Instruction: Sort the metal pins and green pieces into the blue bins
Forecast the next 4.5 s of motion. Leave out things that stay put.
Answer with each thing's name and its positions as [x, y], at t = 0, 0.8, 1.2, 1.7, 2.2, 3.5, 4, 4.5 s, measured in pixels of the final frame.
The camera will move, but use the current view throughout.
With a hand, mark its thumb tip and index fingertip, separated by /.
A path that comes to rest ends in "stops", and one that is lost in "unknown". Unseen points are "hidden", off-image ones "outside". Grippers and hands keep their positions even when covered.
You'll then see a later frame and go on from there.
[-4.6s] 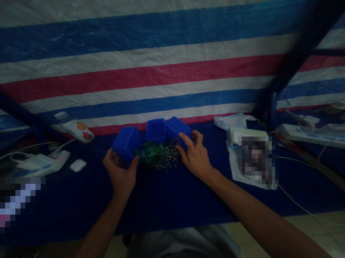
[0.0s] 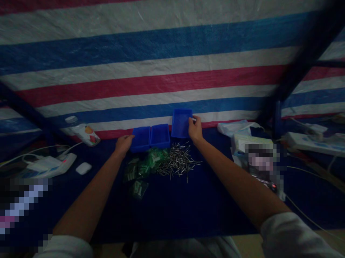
blue plastic bin: [182, 123] [176, 129] [176, 131] [178, 134] hidden [180, 134] stops
pile of small green bags: [145, 166] [145, 166] [145, 166] [145, 166] [145, 166] [149, 162] [156, 162] [156, 160]
left hand: [134, 135]/[134, 136] [149, 141]/[145, 135] [151, 142]/[148, 139] [151, 143]/[148, 140] [151, 143]/[148, 145] [145, 177]/[142, 159] [158, 169]/[152, 155] [160, 159]/[153, 151]
right hand: [190, 117]/[191, 116] [184, 121]/[184, 120] [182, 126]/[184, 123] [184, 133]/[184, 130] unknown

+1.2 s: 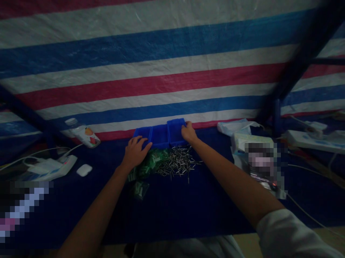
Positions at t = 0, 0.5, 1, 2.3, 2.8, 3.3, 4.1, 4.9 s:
pile of small green bags: [148, 165] [148, 165] [148, 165] [150, 163] [156, 163] [156, 160] stops
left hand: [151, 143]/[148, 139] [151, 143]/[148, 141] [151, 144]/[148, 146] [146, 178]/[143, 159] [158, 169]/[153, 156] [160, 159]/[154, 152] [158, 160]/[158, 153] [159, 158]/[156, 147]
right hand: [182, 126]/[183, 123] [184, 133]/[184, 130] unknown

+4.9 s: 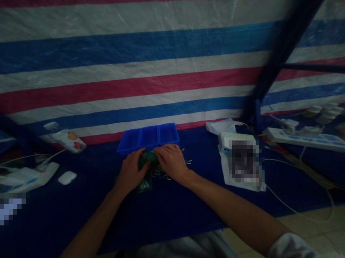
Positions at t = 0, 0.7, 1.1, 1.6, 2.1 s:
left hand: [148, 160]/[145, 149] [148, 163]/[149, 162] [151, 164]/[152, 164] [148, 164]/[150, 163] [145, 167]/[149, 158]
right hand: [158, 154]/[153, 152] [151, 161]/[151, 163] [153, 161]/[154, 163] [153, 162]/[150, 161] [156, 159]/[153, 158]

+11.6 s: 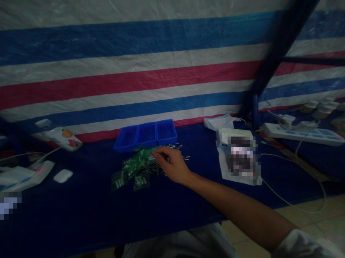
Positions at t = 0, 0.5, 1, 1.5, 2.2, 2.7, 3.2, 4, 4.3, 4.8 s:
small green bag: hidden hidden hidden hidden hidden hidden [144, 150] [148, 147] [149, 145] [153, 146]
right hand: [155, 154]/[153, 159] [155, 154]/[153, 158] [156, 153]/[154, 157] [157, 152]/[155, 156] [158, 150]/[157, 142] [153, 167]/[150, 169] [154, 161]/[151, 149] [208, 168]/[212, 154] [214, 161]/[221, 146] [155, 153]/[162, 159]

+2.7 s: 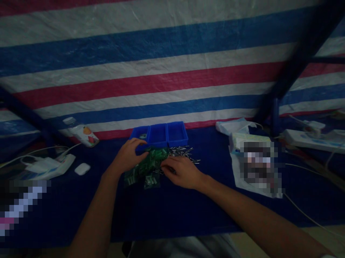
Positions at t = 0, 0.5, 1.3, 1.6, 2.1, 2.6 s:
small green bag: hidden [156, 149] [160, 147] [161, 145] [164, 146] [166, 150]
left hand: [147, 149]/[147, 143] [149, 143]/[149, 144] [161, 149]/[158, 151] [162, 147]/[160, 147] [166, 150]/[165, 152] [168, 153]/[164, 158]
right hand: [164, 168]/[161, 169] [165, 161]/[162, 150] [222, 173]/[226, 158] [228, 167]/[235, 151] [167, 153]/[173, 160] [168, 158]/[175, 163]

